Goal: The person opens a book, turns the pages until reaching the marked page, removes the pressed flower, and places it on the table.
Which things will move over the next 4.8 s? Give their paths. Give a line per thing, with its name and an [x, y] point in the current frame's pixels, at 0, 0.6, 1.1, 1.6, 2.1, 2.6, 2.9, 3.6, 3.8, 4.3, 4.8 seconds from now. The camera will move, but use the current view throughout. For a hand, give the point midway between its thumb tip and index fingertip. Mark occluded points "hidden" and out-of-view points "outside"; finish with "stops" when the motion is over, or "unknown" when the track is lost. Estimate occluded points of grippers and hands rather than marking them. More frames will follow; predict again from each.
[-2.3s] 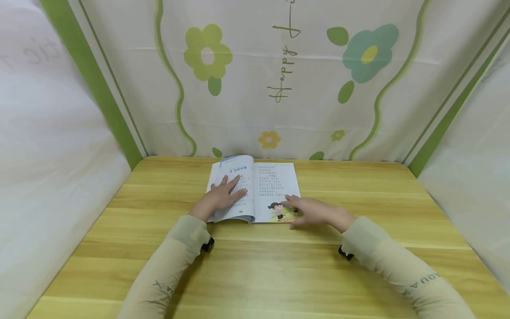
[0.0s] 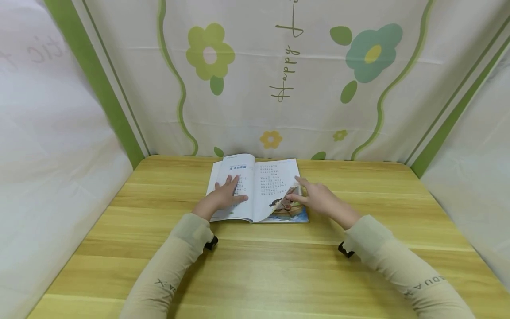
right hand: [292, 187] [272, 180] [253, 199] [251, 203] [247, 206] [247, 209] [254, 208] [289, 215] [291, 214] [294, 215] [301, 216]

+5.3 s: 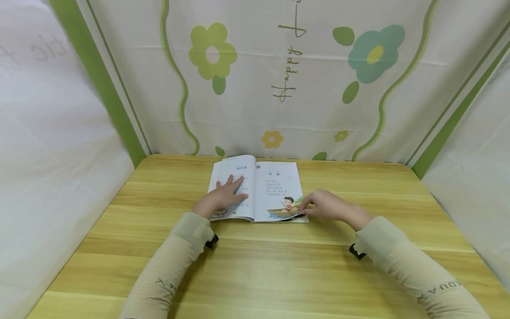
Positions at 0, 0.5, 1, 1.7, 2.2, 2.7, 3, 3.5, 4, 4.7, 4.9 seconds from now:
right hand: [302, 215] [303, 213] [303, 213] [298, 210] [295, 187] [284, 179] [265, 189] [250, 202] [245, 207] [247, 204] [255, 199]

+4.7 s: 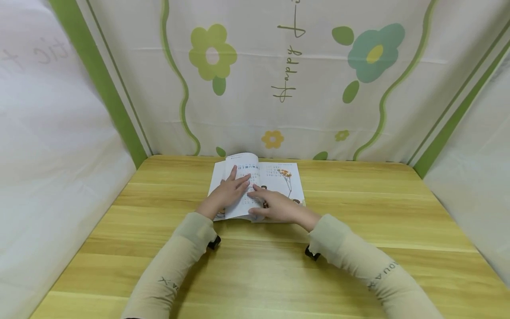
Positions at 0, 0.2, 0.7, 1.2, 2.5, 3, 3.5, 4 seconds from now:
pressed orange flower: [287, 177] [287, 177] [287, 177] [287, 177] [285, 177] [280, 179] [286, 176] [296, 172]
right hand: [248, 204] [255, 199] [275, 190] [284, 186] [289, 189] [292, 191] [293, 187] [301, 184]

